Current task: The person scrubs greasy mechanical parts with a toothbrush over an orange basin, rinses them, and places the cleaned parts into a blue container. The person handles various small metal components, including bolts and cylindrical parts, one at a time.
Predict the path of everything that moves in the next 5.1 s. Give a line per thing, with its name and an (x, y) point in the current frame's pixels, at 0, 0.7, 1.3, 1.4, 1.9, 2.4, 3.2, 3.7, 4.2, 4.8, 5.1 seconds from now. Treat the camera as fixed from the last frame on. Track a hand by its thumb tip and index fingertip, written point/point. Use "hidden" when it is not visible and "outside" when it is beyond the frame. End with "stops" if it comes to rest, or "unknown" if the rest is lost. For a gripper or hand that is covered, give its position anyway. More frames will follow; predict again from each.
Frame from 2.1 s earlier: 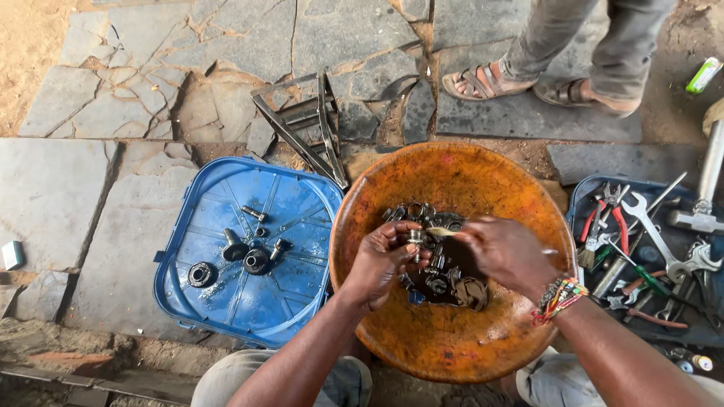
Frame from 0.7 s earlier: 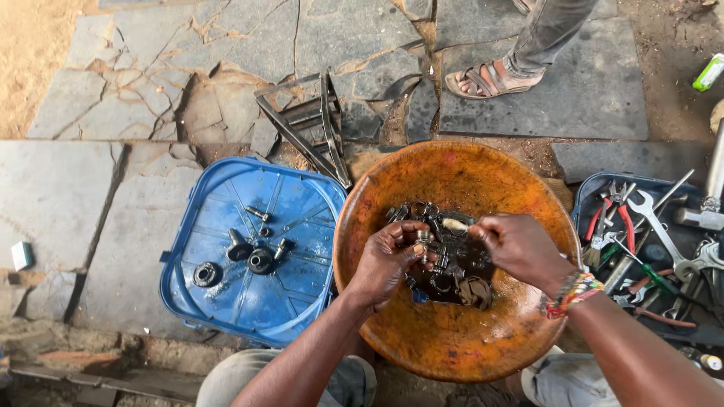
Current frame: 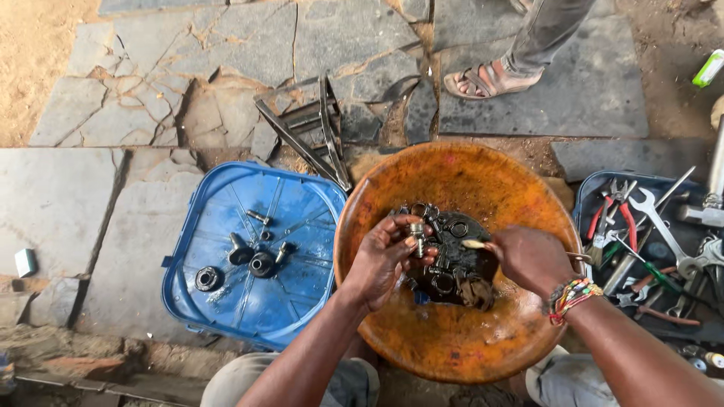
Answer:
cream toothbrush: (480, 245) (456, 230) (464, 244) (481, 257) (440, 242) (471, 248) (448, 238) (442, 247) (444, 250) (446, 244) (477, 258)
left hand: (415, 240)/(418, 225) (415, 241)/(421, 228) (415, 241)/(424, 231) (414, 243)/(423, 231) (422, 253)/(425, 237) stops
right hand: (487, 245)/(492, 248) (467, 236)/(470, 241) (475, 243)/(485, 245) (488, 252)/(498, 258) (453, 249)/(455, 250) (479, 250)/(490, 257) (462, 245)/(464, 256) (453, 250)/(458, 248) (458, 258)/(462, 268) (457, 250)/(461, 248) (481, 259)/(495, 267)

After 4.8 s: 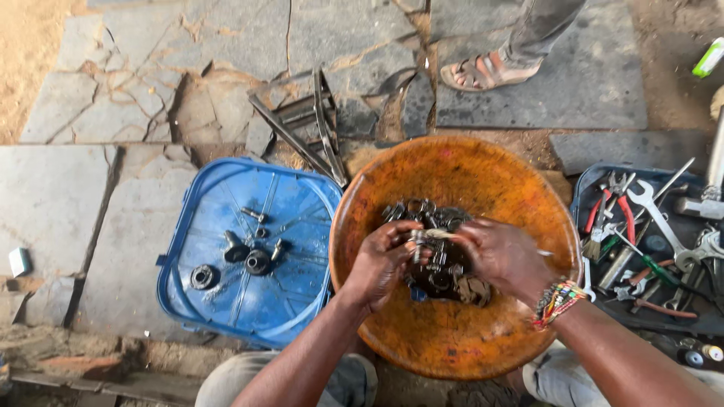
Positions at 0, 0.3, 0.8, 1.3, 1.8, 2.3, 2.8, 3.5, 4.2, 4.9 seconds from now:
cream toothbrush: (447, 235) (478, 247) (457, 229) (477, 245) (444, 234) (458, 231) (472, 245) (436, 235) (446, 237) (463, 243)
right hand: (458, 241)/(462, 239) (483, 249)/(497, 256) (465, 234)/(474, 237) (483, 242)/(498, 253) (453, 237)/(461, 253) (467, 236)/(471, 234) (478, 245)/(485, 253) (451, 246)/(455, 241) (453, 241)/(460, 245) (478, 251)/(486, 260)

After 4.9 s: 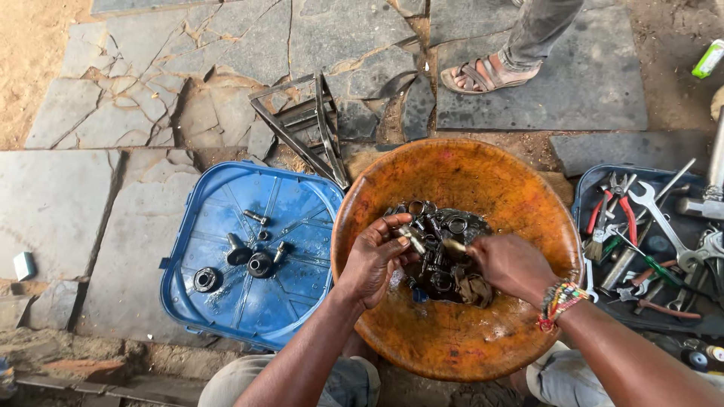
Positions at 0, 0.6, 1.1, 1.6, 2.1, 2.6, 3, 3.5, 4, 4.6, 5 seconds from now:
cream toothbrush: (460, 246) (446, 233) (452, 239) (442, 236) (457, 251) (451, 233) (471, 253) (435, 251) (462, 252) (432, 252) (424, 251)
silver ribbed cylindrical metal part: (412, 239) (420, 236) (417, 237) (414, 237) (410, 238) (412, 240) (401, 241) (400, 248) (398, 239) (393, 232) (392, 229)
left hand: (407, 238)/(409, 219) (415, 243)/(416, 229) (416, 242)/(412, 231) (408, 238)/(408, 232) (403, 237)/(407, 220) (409, 240)/(416, 231) (389, 230)/(409, 224) (386, 230)/(406, 224) (391, 232)/(404, 218) (381, 219)/(391, 213) (400, 227)/(397, 224)
right hand: (476, 254)/(484, 263) (457, 241)/(468, 252) (466, 247)/(477, 261) (454, 246)/(466, 257) (471, 252)/(480, 260) (467, 243)/(465, 241) (479, 255)/(487, 260) (446, 253)/(450, 253) (471, 255)/(477, 260) (446, 263)/(450, 256) (439, 263)/(443, 254)

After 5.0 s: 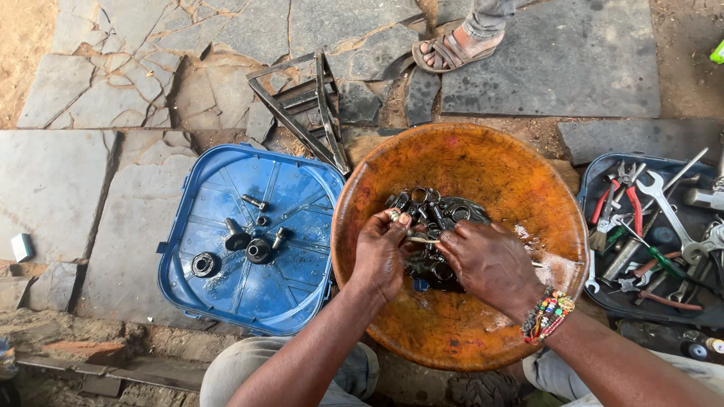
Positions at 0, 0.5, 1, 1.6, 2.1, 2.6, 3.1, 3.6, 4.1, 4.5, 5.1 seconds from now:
cream toothbrush: (428, 241) (436, 229) (439, 233) (453, 228) (446, 239) (448, 237) (461, 214) (453, 242) stops
silver ribbed cylindrical metal part: (395, 217) (408, 209) (419, 214) (427, 214) (433, 230) (434, 228) (413, 225) (414, 223) (411, 226) (415, 227) (428, 230)
brown oily rag: (473, 282) (473, 282) (473, 282) (473, 282) (473, 282) (473, 282) (473, 282) (480, 246) (470, 244) (471, 239) (481, 224)
left hand: (404, 215)/(400, 213) (413, 214)/(407, 198) (424, 218)/(419, 201) (435, 227)/(433, 209) (418, 236)/(430, 219) (411, 239)/(433, 217) (421, 234)/(419, 217) (420, 234)/(417, 216) (419, 238)/(415, 218) (421, 239)/(416, 218) (431, 242)/(429, 221)
right hand: (443, 253)/(447, 244) (457, 249)/(451, 256) (452, 244)/(444, 248) (450, 240)/(446, 247) (462, 246)/(457, 242) (459, 248)/(458, 257) (458, 227)/(467, 209) (480, 241)/(476, 232) (474, 240)/(472, 227) (469, 256)/(472, 238) (479, 208)/(469, 206)

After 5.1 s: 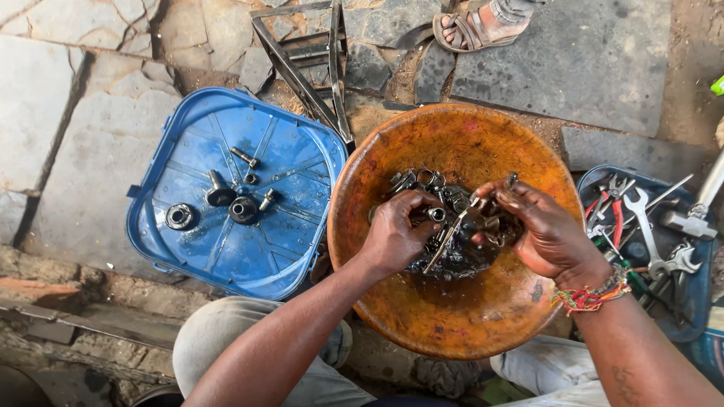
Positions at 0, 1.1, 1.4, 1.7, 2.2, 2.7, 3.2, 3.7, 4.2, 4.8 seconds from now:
silver ribbed cylindrical metal part: (436, 215) (440, 211) (430, 203) (440, 209) (448, 207) (470, 216) (480, 212) (505, 212) (466, 214) (468, 210)
brown oily rag: (498, 217) (484, 193) (447, 252) stops
small dark metal sleeve: hidden hidden hidden hidden hidden hidden hidden (422, 209) (423, 221) (437, 216)
left hand: (437, 228)/(438, 206) (445, 228)/(447, 203) (430, 210)/(434, 190) (431, 216)/(437, 199) (442, 215)/(434, 208) (396, 238)/(399, 242) (430, 213)/(440, 199) (427, 211)/(429, 207) (432, 220)/(432, 215) (444, 228)/(438, 205)
right hand: (493, 199)/(481, 196) (498, 166)/(481, 176) (456, 247)/(452, 239) (446, 231)/(448, 212) (451, 220)/(449, 205) (477, 225)/(474, 208) (485, 218)/(477, 206) (484, 216)/(480, 213) (459, 217)/(455, 208) (455, 215)/(450, 214)

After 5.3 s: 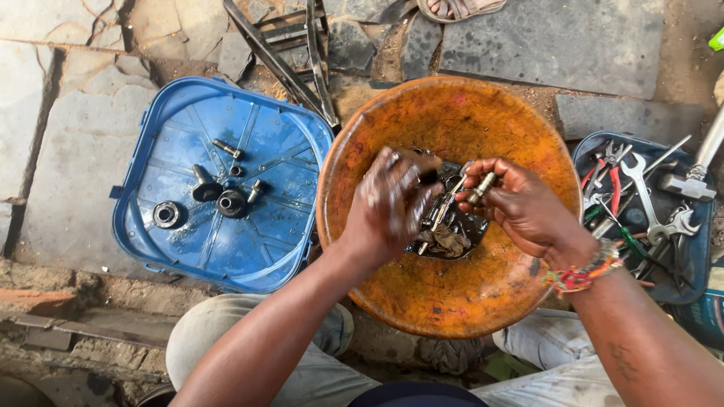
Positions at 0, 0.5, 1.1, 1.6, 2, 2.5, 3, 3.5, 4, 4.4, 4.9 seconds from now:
silver ribbed cylindrical metal part: (482, 188) (479, 184) (468, 194) (468, 193) (462, 198) (443, 191) (370, 190) (310, 189) (261, 188) stops
brown oily rag: (449, 241) (449, 241) (449, 241) (449, 241) (449, 241) (449, 241) (449, 241) (449, 241) (449, 241) (470, 250) (497, 215)
small dark metal sleeve: (428, 176) (442, 187) (444, 194) (443, 192) (444, 198) hidden hidden hidden hidden (269, 190) (269, 190)
left hand: (433, 194)/(436, 167) (436, 204)/(440, 179) (439, 209)/(443, 187) (440, 211)/(443, 186) (440, 215)/(444, 188) (443, 193)/(431, 167) (255, 161)/(242, 141) (240, 173)/(257, 167) (248, 144)/(243, 128) (450, 220)/(454, 197) (425, 225)/(434, 219)
right hand: (475, 191)/(469, 176) (482, 197)/(475, 176) (464, 210)/(459, 187) (472, 200)/(467, 186) (468, 193)/(464, 217) (458, 184)/(449, 207) (473, 208)/(475, 177) (468, 239)/(469, 204) (476, 242)/(475, 211) (469, 247)/(471, 218) (490, 221)/(501, 197)

